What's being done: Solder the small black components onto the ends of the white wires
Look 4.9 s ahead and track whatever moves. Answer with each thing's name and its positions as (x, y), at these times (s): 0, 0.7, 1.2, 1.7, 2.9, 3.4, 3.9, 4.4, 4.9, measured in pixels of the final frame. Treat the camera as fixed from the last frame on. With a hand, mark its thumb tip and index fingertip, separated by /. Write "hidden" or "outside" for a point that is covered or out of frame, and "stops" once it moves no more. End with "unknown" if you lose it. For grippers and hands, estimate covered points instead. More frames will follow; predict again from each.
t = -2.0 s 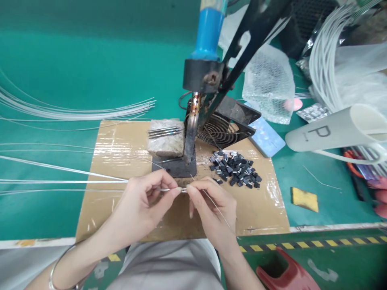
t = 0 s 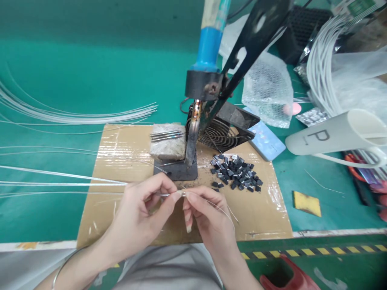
pair of white wires: (76, 176) (76, 179) (76, 187) (76, 186) (78, 186) (83, 187) (78, 186) (80, 184) (82, 184)
small black component: hidden hidden hidden hidden (219, 189) (216, 189) (221, 193) (200, 187) (191, 192)
thin solder wire: (213, 205) (213, 206) (213, 206) (213, 207) (225, 213) (240, 216) (249, 220) (236, 209) (230, 211)
left hand: (176, 194)/(175, 204) (174, 191)/(176, 201) (178, 190)/(176, 198) (176, 192)/(174, 202) (173, 189)/(174, 196) (173, 191)/(176, 192) (172, 189)/(176, 193) (174, 190)/(178, 195) (177, 192)/(180, 200)
right hand: (188, 193)/(182, 200) (188, 192)/(182, 197) (189, 192)/(183, 192) (188, 194)/(184, 196) (201, 191)/(190, 190) (219, 193)/(215, 192) (224, 195)/(223, 195) (199, 188)/(199, 191) (194, 187)/(192, 192)

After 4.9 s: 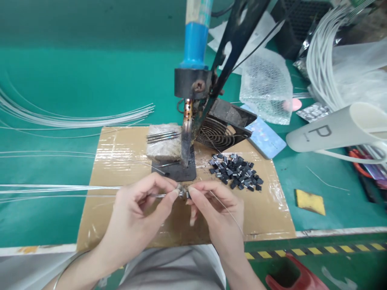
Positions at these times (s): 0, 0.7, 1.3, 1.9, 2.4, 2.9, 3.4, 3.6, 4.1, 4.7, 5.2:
pair of white wires: (76, 188) (75, 187) (72, 181) (70, 176) (68, 174) (65, 174) (64, 173) (63, 174) (63, 174) (61, 174) (58, 175)
small black component: (187, 193) (188, 193) (186, 182) (184, 173) stops
thin solder wire: (227, 212) (224, 221) (224, 219) (215, 207) (216, 204) (217, 204) (217, 205) (218, 205) (216, 205) stops
left hand: (174, 194)/(176, 201) (177, 194)/(178, 203) (173, 185)/(177, 193) (173, 175)/(175, 183) (174, 174)/(176, 180) (175, 173)/(177, 180) (174, 173)/(176, 180) (175, 173)/(178, 179) (174, 173)/(176, 180) (173, 175)/(175, 181) (171, 175)/(175, 182)
right hand: (190, 188)/(189, 193) (199, 190)/(187, 188) (207, 191)/(203, 205) (192, 184)/(197, 195) (193, 181)/(197, 193) (193, 181)/(196, 193) (194, 181)/(196, 193) (194, 181)/(196, 191) stops

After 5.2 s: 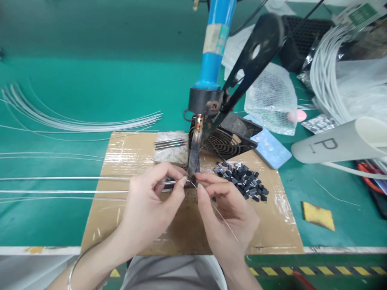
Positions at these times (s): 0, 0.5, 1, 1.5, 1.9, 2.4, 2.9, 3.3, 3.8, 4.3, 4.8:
pair of white wires: (76, 178) (74, 178) (68, 178) (67, 178) (70, 178) (68, 179) (68, 178) (67, 177) (65, 178) (65, 177) (55, 192)
small black component: (193, 180) (192, 180) (192, 180) (192, 182) (191, 182) (190, 182) (190, 182) (190, 183) (189, 184) (190, 183) (181, 190)
thin solder wire: (221, 215) (220, 215) (218, 214) (217, 218) (214, 219) (212, 218) (212, 216) (212, 216) (212, 217) (213, 216) (278, 204)
left hand: (178, 182)/(182, 189) (181, 182)/(183, 189) (181, 182)/(184, 189) (179, 183)/(183, 191) (180, 182)/(184, 189) (180, 181)/(184, 189) (180, 182)/(184, 191) (179, 184)/(184, 192) (179, 184)/(183, 192) (180, 184)/(183, 193) (165, 194)/(174, 206)
right hand: (199, 190)/(200, 200) (199, 189)/(200, 199) (198, 189)/(199, 199) (198, 192)/(197, 201) (196, 193)/(196, 199) (195, 193)/(196, 198) (196, 192)/(195, 195) (195, 191)/(195, 195) (196, 190)/(195, 195) (194, 193)/(194, 199) (308, 205)/(262, 187)

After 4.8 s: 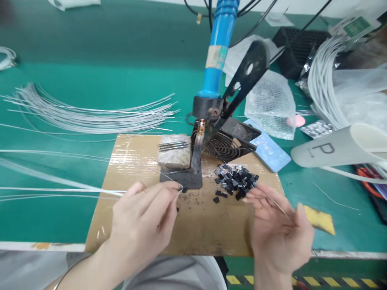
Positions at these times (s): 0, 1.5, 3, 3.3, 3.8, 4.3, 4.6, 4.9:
pair of white wires: (76, 184) (65, 192) stops
pair of white wires: hidden hidden (48, 158) (77, 178) (77, 185) (76, 185) (82, 186) (86, 187)
small black component: (184, 189) (174, 194) (174, 194) (174, 194) (174, 194) hidden hidden hidden
thin solder wire: (277, 205) (260, 206) hidden (207, 228) (202, 222) (203, 222) (215, 218) (210, 219)
left hand: (168, 193)/(177, 204) (142, 125)/(144, 132) (142, 202)/(130, 219) (159, 211)/(151, 226) (158, 211)/(152, 226) (173, 209)/(172, 222) (176, 204)/(172, 214) (176, 202)/(173, 212)
right hand: (306, 206)/(262, 189) (270, 202)/(250, 202) (267, 210)/(238, 212) (184, 216)/(178, 230) (172, 214)/(175, 228) (181, 212)/(178, 225) (193, 202)/(187, 214) (185, 200)/(177, 202)

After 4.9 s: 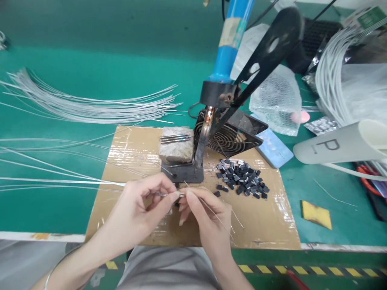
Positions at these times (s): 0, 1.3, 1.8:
thin solder wire: (213, 212) (227, 218) (228, 217)
right hand: (187, 194)/(178, 196) (188, 196)/(182, 203) (190, 194)/(184, 199)

